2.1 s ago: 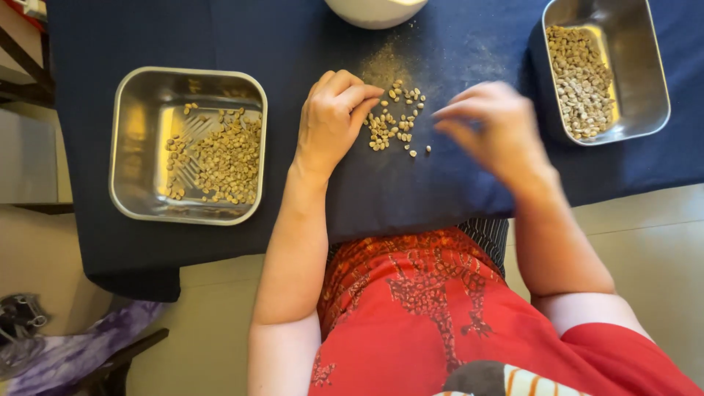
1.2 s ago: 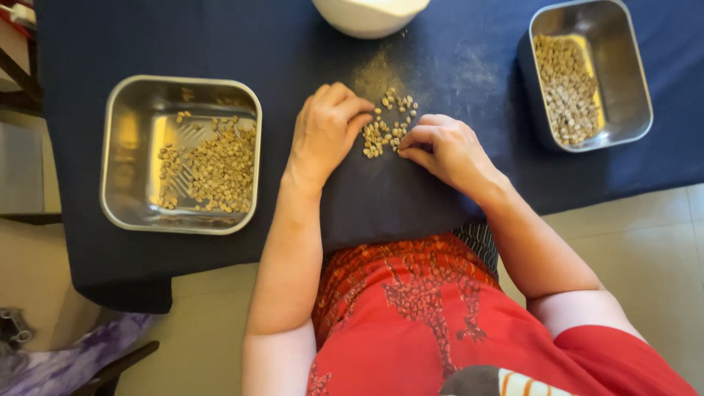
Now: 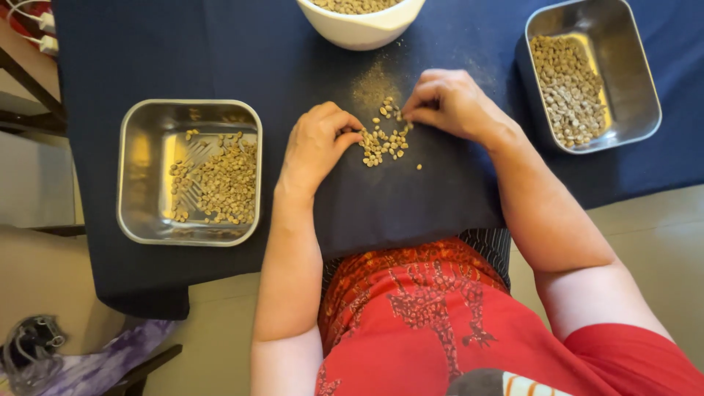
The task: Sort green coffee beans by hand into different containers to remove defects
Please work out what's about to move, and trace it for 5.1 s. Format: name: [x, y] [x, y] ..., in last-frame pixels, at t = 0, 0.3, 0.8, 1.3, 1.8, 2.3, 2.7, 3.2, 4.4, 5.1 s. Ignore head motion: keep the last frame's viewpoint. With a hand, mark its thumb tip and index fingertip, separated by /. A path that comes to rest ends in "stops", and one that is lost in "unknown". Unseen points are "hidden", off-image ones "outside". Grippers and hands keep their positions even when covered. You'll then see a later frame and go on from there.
left hand: [362, 136]/[358, 130] [363, 129]/[364, 125] [357, 130]/[358, 126] [373, 142]/[367, 131] [371, 133]/[368, 132] [371, 128]/[378, 123] [374, 131]/[379, 125] [368, 127]/[373, 120] stops
right hand: [406, 116]/[406, 114] [399, 112]/[386, 95] [384, 141]/[379, 136] [413, 102]/[409, 99] [390, 131]/[392, 126] [408, 110]/[404, 106] [407, 120]/[404, 115] [397, 129]/[400, 123] [538, 68]/[546, 51] [390, 105]/[384, 98]

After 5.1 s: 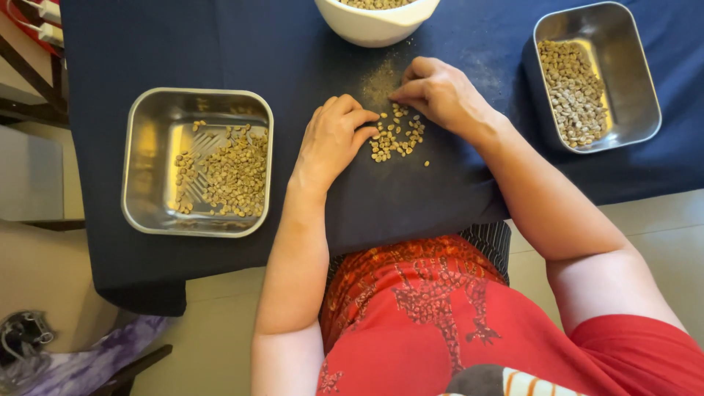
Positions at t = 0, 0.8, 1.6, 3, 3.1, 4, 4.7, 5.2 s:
green coffee bean: hidden hidden [399, 107] [579, 62] [574, 63] hidden hidden hidden
left hand: [377, 130]/[376, 116] [375, 116]/[384, 105] [392, 105]/[388, 111] [368, 137]/[367, 124] [371, 139]/[370, 126] [374, 165]/[375, 126] [379, 159]/[374, 130] [383, 146]/[375, 128]
right hand: [397, 103]/[391, 96] [585, 72]/[581, 59] [400, 107]/[401, 103] [581, 62]/[583, 58] [569, 63]/[577, 53] [409, 102]/[409, 99] [410, 139]/[411, 135] [411, 143]/[410, 139]

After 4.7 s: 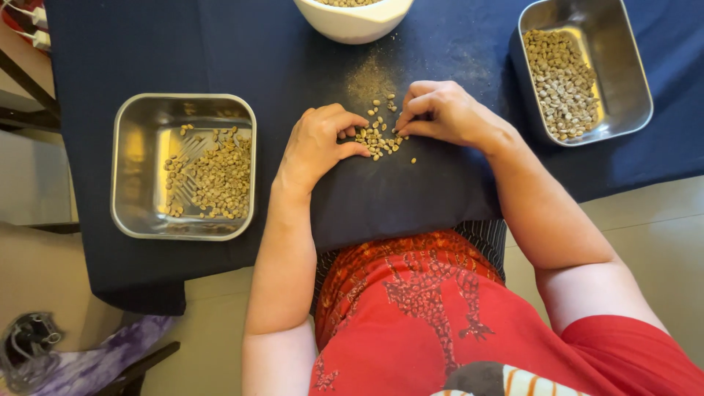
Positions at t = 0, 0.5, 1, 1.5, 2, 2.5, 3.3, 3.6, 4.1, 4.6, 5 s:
green coffee bean: hidden [396, 133] [462, 77] [539, 73] hidden hidden hidden hidden hidden hidden hidden
green coffee bean: hidden hidden hidden hidden hidden [397, 139] [396, 125] [503, 66] hidden hidden hidden
left hand: [371, 155]/[365, 126] [374, 142]/[365, 124] [363, 131]/[365, 121] [391, 139]/[385, 138] [396, 134]/[385, 133] [392, 112]/[381, 112] [405, 130]/[384, 109] [373, 103]/[364, 103] [363, 125]/[360, 118] [366, 140]/[358, 124] [372, 134]/[369, 131]
right hand: [401, 134]/[402, 130] [403, 138]/[401, 134] [469, 73]/[464, 71] [540, 72]/[543, 67] [438, 124]/[439, 124] [399, 141]/[404, 138] [397, 130]/[401, 125] [503, 69]/[511, 62] [498, 84]/[498, 84] [410, 131]/[412, 124] [395, 105]/[387, 87]

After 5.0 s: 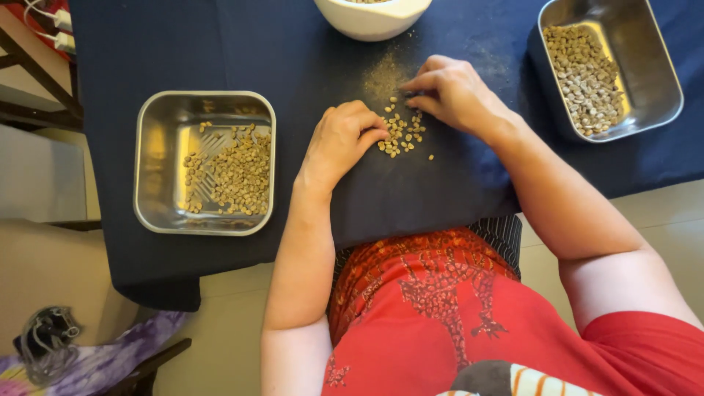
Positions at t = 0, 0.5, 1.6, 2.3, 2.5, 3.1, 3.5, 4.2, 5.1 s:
left hand: [387, 133]/[384, 131] [378, 129]/[379, 117] [370, 133]/[364, 131] [369, 124]/[367, 122] [372, 127]/[370, 123] [387, 153]/[385, 130] [393, 149]/[391, 134] [387, 131]/[387, 129] [399, 126]/[400, 127]
right hand: [410, 105]/[401, 87] [392, 116]/[385, 101] [382, 135]/[389, 128] [381, 131]/[384, 130] [388, 120]/[393, 123] [623, 35]/[625, 38] [467, 98]/[469, 96] [411, 120]/[417, 121] [424, 134]/[428, 130]

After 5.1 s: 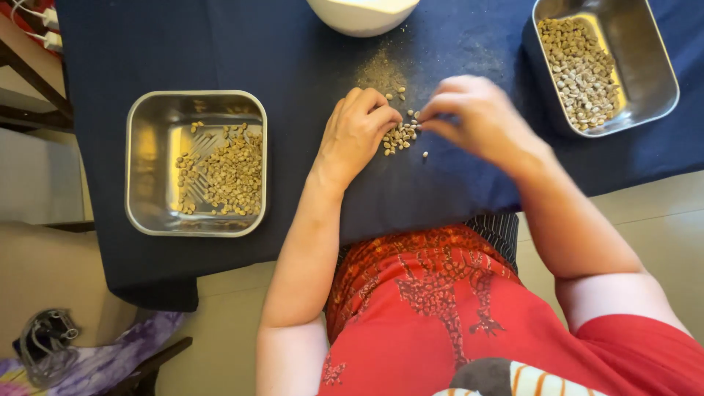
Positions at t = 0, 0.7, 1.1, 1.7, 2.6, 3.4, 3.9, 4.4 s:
left hand: [394, 119]/[396, 121] [396, 126]/[388, 123] [386, 111]/[383, 124] [394, 119]/[392, 121] [370, 126]/[370, 112] [370, 142]/[365, 129] [375, 139]/[374, 133] [372, 119]/[374, 112]
right hand: [420, 127]/[424, 123] [406, 128]/[419, 126] [434, 100]/[444, 102] [475, 83]/[476, 80] [582, 30]/[599, 19] [415, 149]/[422, 141] [409, 155]/[413, 142] [416, 107]/[411, 98]

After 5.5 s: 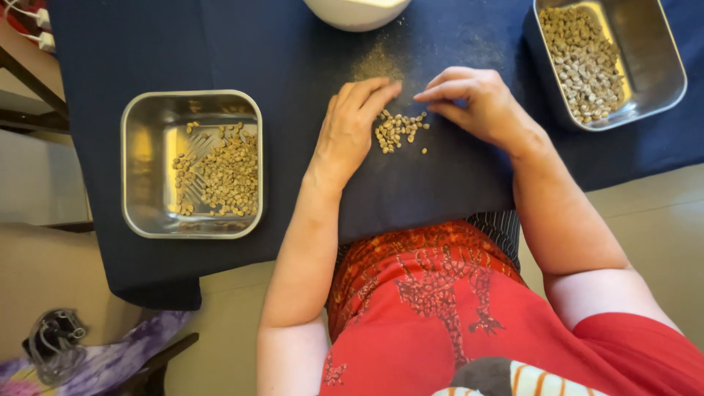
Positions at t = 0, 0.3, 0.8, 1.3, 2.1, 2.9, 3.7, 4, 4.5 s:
green coffee bean: hidden hidden hidden hidden hidden hidden [411, 136] [416, 115] [399, 118]
left hand: [372, 111]/[397, 86] [369, 119]/[401, 72] [380, 131]/[397, 100] [378, 124]/[387, 116] [366, 114]/[380, 133] [363, 111]/[375, 124] [409, 145]/[402, 142] [410, 116]/[407, 119] [403, 120]/[388, 117]
right hand: [426, 107]/[416, 101] [430, 120]/[417, 106] [428, 125]/[414, 112] [415, 123]/[411, 120] [423, 133]/[420, 130] [412, 143]/[415, 136] [421, 138]/[431, 133] [422, 110]/[423, 106] [399, 119]/[403, 114]

